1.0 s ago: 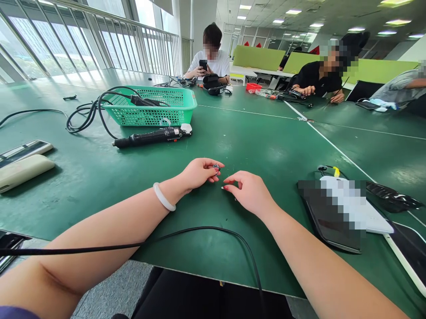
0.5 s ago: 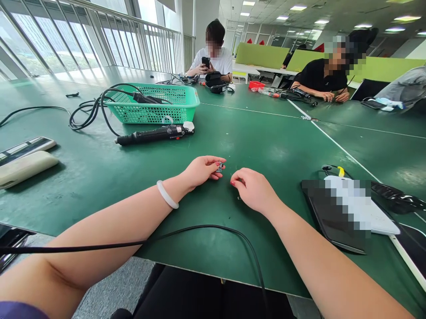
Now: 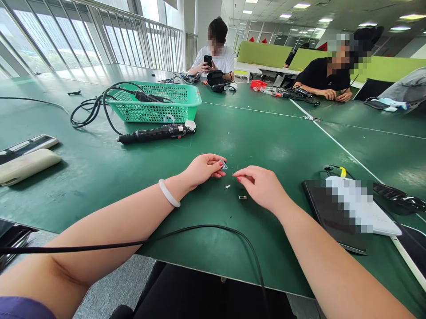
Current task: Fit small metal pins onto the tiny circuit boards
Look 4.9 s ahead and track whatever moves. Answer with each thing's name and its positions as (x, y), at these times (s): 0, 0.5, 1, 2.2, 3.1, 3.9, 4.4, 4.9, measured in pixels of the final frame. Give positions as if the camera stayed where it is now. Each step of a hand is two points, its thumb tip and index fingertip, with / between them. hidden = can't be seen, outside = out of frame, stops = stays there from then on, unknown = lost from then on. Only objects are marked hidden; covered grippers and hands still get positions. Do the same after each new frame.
tiny blue circuit board: (224, 166) (223, 167) (228, 170) (228, 170) (223, 172) (228, 171) (225, 172) (229, 175)
tiny silver-white pin: (228, 186) (228, 186) (228, 186) (228, 186) (235, 174) (231, 170) hidden hidden
left hand: (224, 164)/(226, 163) (226, 163)/(226, 163) (231, 172)/(229, 167) (234, 175)/(232, 168) (223, 175)/(229, 171) (230, 176)/(232, 169) (228, 176)/(229, 170) (230, 182)/(233, 173)
right hand: (241, 177)/(234, 179) (246, 186)/(244, 191) (237, 177)/(234, 180) (236, 173)/(233, 171) (241, 172)/(237, 178) (237, 170)/(230, 172) (251, 188)/(250, 191) (237, 177)/(232, 179)

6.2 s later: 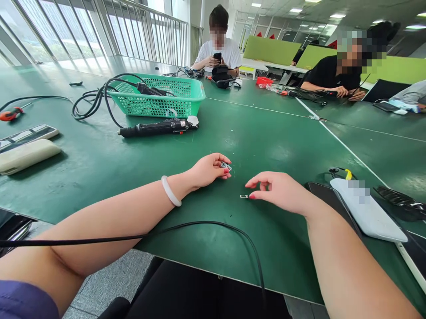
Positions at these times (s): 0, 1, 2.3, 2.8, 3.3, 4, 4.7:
tiny blue circuit board: (226, 166) (228, 170) (227, 170) (228, 170) (231, 173) stops
small rectangular metal clip: (244, 196) (244, 196) (240, 192) (237, 192) (242, 177) (236, 175) (236, 174)
left hand: (231, 170)/(230, 164) (228, 175)/(232, 169) (228, 174)/(231, 168) (228, 176)/(231, 169) (235, 179)/(233, 170) stops
right hand: (249, 191)/(246, 187) (251, 180)/(242, 176) (243, 182)/(234, 186) (243, 189)/(241, 194) (249, 176)/(245, 182) (242, 174)/(237, 180) (243, 177)/(239, 173)

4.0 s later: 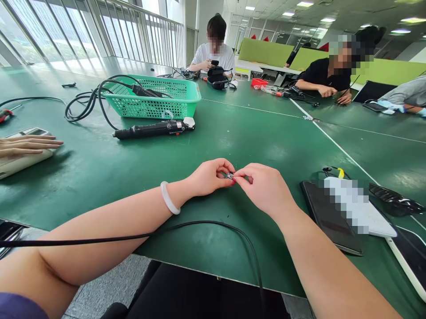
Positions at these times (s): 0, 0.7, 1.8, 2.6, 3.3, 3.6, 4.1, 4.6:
tiny blue circuit board: (229, 175) (231, 174) (233, 164) (227, 169) (168, 158) (164, 161) (168, 163) hidden
left hand: (235, 183)/(233, 174) (235, 181)/(232, 172) (231, 183)/(232, 159) (229, 163)/(238, 163) (167, 160)/(170, 158) (166, 161)/(172, 161) (179, 155)/(177, 152) (224, 158)/(225, 157)
right hand: (239, 176)/(234, 181) (240, 178)/(236, 174) (239, 168)/(237, 163) (227, 172)/(227, 171) (239, 172)/(237, 164) (239, 172)/(237, 165) (241, 170)/(236, 165) (245, 185)/(236, 180)

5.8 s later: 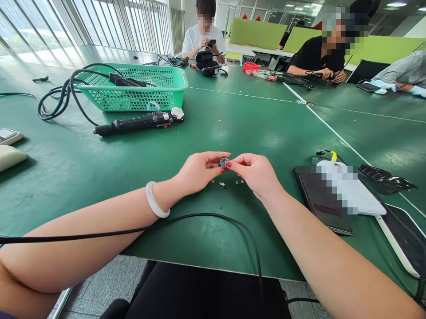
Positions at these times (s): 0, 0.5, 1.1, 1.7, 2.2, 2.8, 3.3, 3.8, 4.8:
tiny blue circuit board: (224, 163) (223, 161) (224, 160) (226, 161) (224, 163) (213, 157) (222, 165) (220, 166) (211, 154)
tiny silver-white pin: (222, 183) (222, 183) (222, 183) (222, 183) (222, 183) (218, 183) (223, 164) (222, 165) hidden
left hand: (226, 169)/(230, 156) (226, 168)/(228, 152) (228, 167)/(229, 154) (228, 169)/(232, 153) (231, 169)/(231, 152) (215, 159)/(217, 153) (226, 170)/(226, 163) (224, 171)/(223, 163) (212, 156)/(211, 150)
right hand: (224, 162)/(228, 168) (225, 157)/(231, 167) (227, 154)/(234, 166) (227, 155)/(234, 167) (225, 160)/(235, 169) (221, 181)/(221, 186) (225, 163)/(224, 163) (227, 165)/(222, 167) (216, 179)/(213, 179)

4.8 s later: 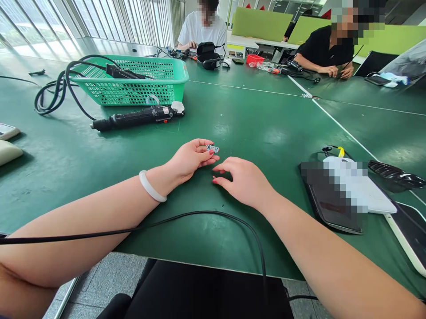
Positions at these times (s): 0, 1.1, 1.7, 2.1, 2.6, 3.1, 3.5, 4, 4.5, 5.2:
tiny blue circuit board: (213, 149) (218, 155) (226, 173) (227, 175) (227, 174) (220, 158) (222, 161) (223, 161) (221, 163) (219, 162)
small rectangular metal clip: (240, 179) (240, 179) (240, 179) (240, 179) (240, 179) (240, 179) (240, 179) (240, 179) (238, 178) (231, 176)
tiny copper pin: (214, 177) (225, 165) (227, 170) (226, 171) hidden hidden hidden hidden hidden hidden
left hand: (214, 151)/(213, 145) (220, 161)/(217, 152) (230, 175)/(229, 171) (230, 177)/(229, 174) (228, 175)/(229, 170) (221, 159)/(223, 154) (226, 166)/(222, 158) (231, 166)/(226, 157) (228, 168)/(222, 160) (227, 168)/(221, 160)
right hand: (217, 176)/(215, 175) (229, 164)/(227, 168) (234, 166)/(231, 173) (235, 167)/(229, 177) (237, 162)/(231, 170) (229, 176)/(227, 180) (232, 162)/(228, 165) (231, 158)/(233, 158) (245, 174)/(245, 180) (238, 169)/(236, 176)

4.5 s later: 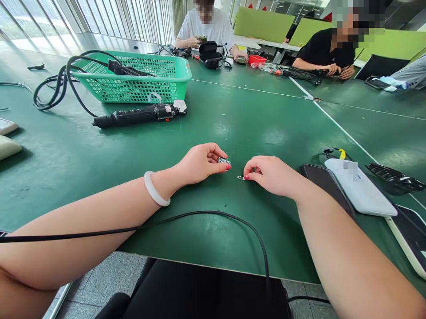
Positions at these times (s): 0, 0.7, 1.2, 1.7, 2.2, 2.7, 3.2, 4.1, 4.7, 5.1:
small rectangular metal clip: (242, 178) (234, 176) (228, 174) (229, 175) (231, 174) (232, 174) (232, 174) (231, 175) (227, 164) (227, 164)
left hand: (232, 168)/(225, 160) (231, 168)/(224, 160) (230, 167)/(223, 159) (228, 168)/(221, 159) (225, 164)/(218, 155) (234, 164)/(227, 158) (235, 157)/(225, 155) (228, 166)/(222, 158) (231, 171)/(227, 163) (231, 171)/(227, 163)
right hand: (248, 174)/(248, 180) (241, 169)/(239, 176) (233, 170)/(231, 175) (237, 171)/(234, 177) (221, 165)/(223, 170) (232, 156)/(232, 158) (232, 157)/(231, 158) (237, 172)/(236, 177) (234, 164)/(231, 169) (235, 164)/(232, 169)

